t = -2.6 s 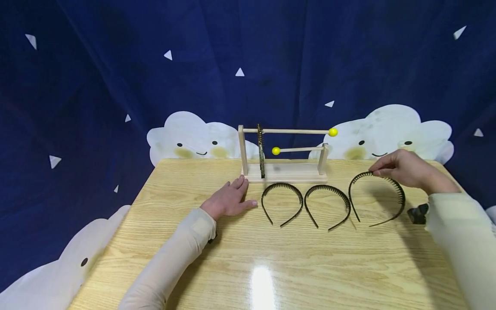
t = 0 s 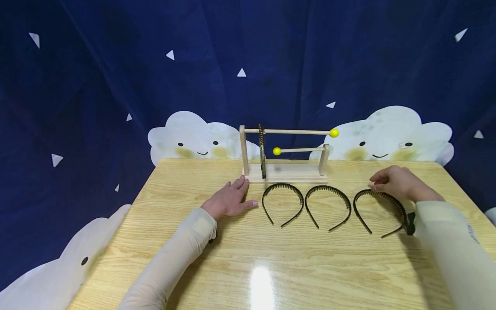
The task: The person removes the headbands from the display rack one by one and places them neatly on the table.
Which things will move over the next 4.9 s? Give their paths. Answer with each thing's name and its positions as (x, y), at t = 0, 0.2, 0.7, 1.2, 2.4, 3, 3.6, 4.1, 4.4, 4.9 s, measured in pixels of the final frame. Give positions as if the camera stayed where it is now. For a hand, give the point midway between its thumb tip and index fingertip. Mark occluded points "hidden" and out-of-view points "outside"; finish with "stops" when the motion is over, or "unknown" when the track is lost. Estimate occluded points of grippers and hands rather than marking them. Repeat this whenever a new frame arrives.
right hand: (371, 184) (369, 180) (353, 167) (329, 162) (280, 151) (264, 147) (262, 147) (263, 147) (266, 145) (270, 145)

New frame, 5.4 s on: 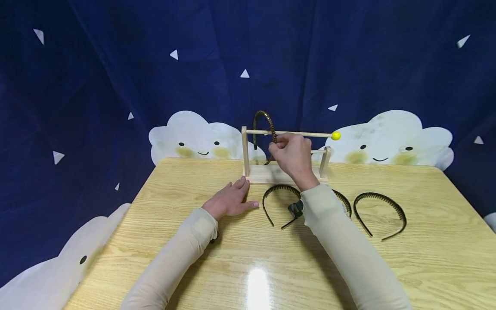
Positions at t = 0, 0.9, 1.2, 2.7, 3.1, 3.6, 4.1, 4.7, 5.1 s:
brown patterned toothed headband: (266, 135) (273, 119) (275, 116) (291, 127) (292, 134) (291, 154) (294, 185) (296, 210) (298, 230)
right hand: (275, 141) (286, 131) (289, 128) (313, 138) (315, 145) (318, 162) (321, 187) (324, 210) (325, 229)

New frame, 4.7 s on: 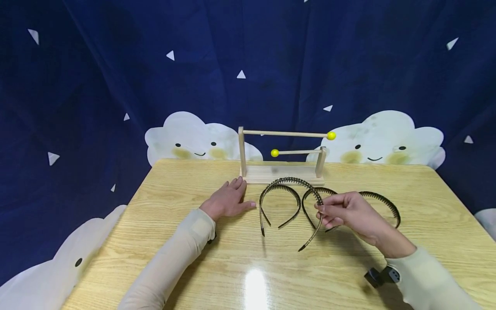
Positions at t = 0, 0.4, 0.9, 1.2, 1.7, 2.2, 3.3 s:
brown patterned toothed headband: (292, 209) (294, 229) (296, 243) (295, 249) (296, 254) (296, 256) (297, 258)
right hand: (320, 209) (321, 227) (323, 241) (322, 246) (322, 249) stops

